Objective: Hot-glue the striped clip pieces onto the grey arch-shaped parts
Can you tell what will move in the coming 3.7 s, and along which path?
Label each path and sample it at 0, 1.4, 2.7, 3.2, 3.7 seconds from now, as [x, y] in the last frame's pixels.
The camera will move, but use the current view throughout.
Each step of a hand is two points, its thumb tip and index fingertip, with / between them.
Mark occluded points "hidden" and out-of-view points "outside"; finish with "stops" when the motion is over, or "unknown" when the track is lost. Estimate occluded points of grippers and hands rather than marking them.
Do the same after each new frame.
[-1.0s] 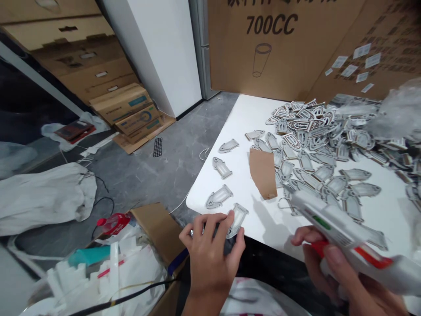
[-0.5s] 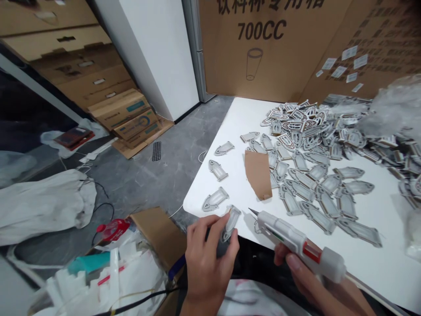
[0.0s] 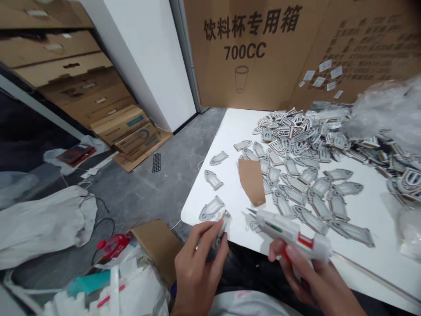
white hot glue gun: hidden [308, 213] [310, 216] [274, 236] [260, 248]
grey fish-shaped arch piece: [222, 228] [214, 199] [221, 189] stops
grey fish-shaped arch piece: [211, 208] [209, 184] hidden [211, 181] [211, 181]
grey fish-shaped arch piece: [242, 145] [242, 145] [234, 147] [223, 216] [222, 215]
left hand: [220, 236]/[223, 223] [205, 204]/[208, 175] [231, 160]/[234, 157] [222, 230]/[226, 228] [223, 230]/[225, 226]

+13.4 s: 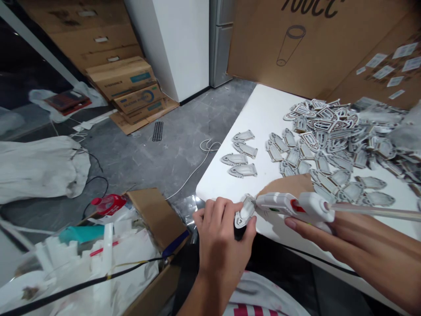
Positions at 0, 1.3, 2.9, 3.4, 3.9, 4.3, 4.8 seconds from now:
white hot glue gun: [294, 206] [297, 208] hidden hidden [394, 201] [383, 218] [382, 215]
grey fish-shaped arch piece: [243, 170] [243, 170] [243, 170] [243, 170] [243, 170] [243, 170] [247, 162]
grey fish-shaped arch piece: [234, 160] [234, 160] [234, 160] [234, 160] [234, 160] [234, 160] [241, 151]
grey fish-shaped arch piece: [245, 211] [245, 211] [245, 210] [245, 206] [239, 201] [237, 185] [245, 175]
left hand: [249, 214]/[245, 210] [248, 214]/[245, 211] [247, 214]/[245, 205] [244, 215]/[267, 203] [239, 206]/[242, 184] [238, 188]/[240, 165] [253, 180]/[245, 135]

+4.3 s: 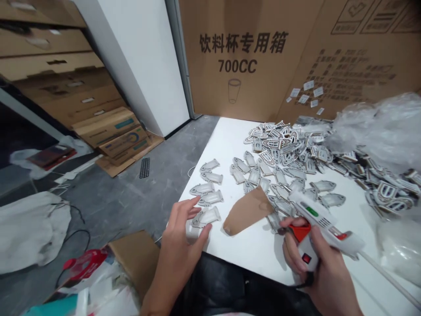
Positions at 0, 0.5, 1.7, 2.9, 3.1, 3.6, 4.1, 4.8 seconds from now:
white hot glue gun: [319, 226] [321, 223] [300, 219] [243, 226] [233, 217] [238, 218] [246, 218] [237, 219]
grey fish-shaped arch piece: [210, 198] [214, 193] [226, 141] [227, 147] stops
grey fish-shaped arch piece: [202, 189] [207, 184] [223, 138] [222, 142] stops
grey fish-shaped arch piece: [212, 177] [212, 177] [228, 134] stops
grey fish-shaped arch piece: [210, 166] [210, 166] [228, 129] stops
grey fish-shaped arch piece: [206, 218] [215, 205] [226, 145] [223, 153] stops
grey fish-shaped arch piece: [237, 174] [237, 174] [237, 174] [200, 226] stops
left hand: [204, 221]/[201, 200] [221, 209]/[205, 170] [229, 158]/[231, 128] [198, 240]/[201, 234] stops
right hand: [309, 223]/[291, 226] [305, 224]/[289, 227] [289, 221]/[271, 230] [256, 271]/[247, 247] [230, 250]/[236, 243] [250, 266]/[233, 236] [262, 284]/[239, 243] [253, 260]/[231, 235]

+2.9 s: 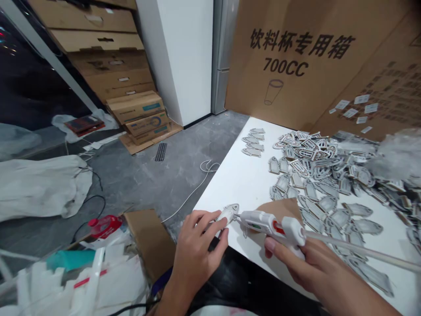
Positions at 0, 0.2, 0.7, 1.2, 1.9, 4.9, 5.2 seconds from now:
white hot glue gun: [273, 226] [265, 215] [267, 217] [272, 219] [267, 217] [410, 286] [359, 255]
brown cardboard scrap: [280, 211] [280, 211] [280, 211] [280, 211] [280, 211] [317, 223] [275, 242]
left hand: [223, 228]/[229, 224] [223, 228]/[229, 223] [222, 227]/[227, 224] [222, 228]/[227, 223] [222, 229]/[228, 224] [293, 236]/[300, 219] [265, 250]/[261, 233]
right hand: [284, 272]/[275, 247] [263, 245]/[264, 241] [277, 266]/[260, 233] [284, 287]/[264, 241] [281, 261]/[259, 232] [382, 275]/[356, 269] [332, 253]/[308, 261]

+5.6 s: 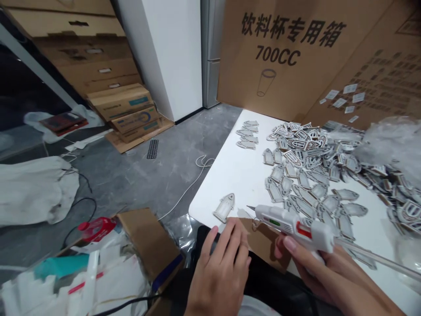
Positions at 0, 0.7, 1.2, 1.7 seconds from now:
white hot glue gun: [294, 227] [292, 227] [291, 227] [279, 228]
brown cardboard scrap: [262, 241] [247, 215] [246, 230] [246, 230]
left hand: [250, 255]/[249, 234] [236, 249]/[238, 239] [216, 216]/[218, 200] [209, 213]/[228, 197]

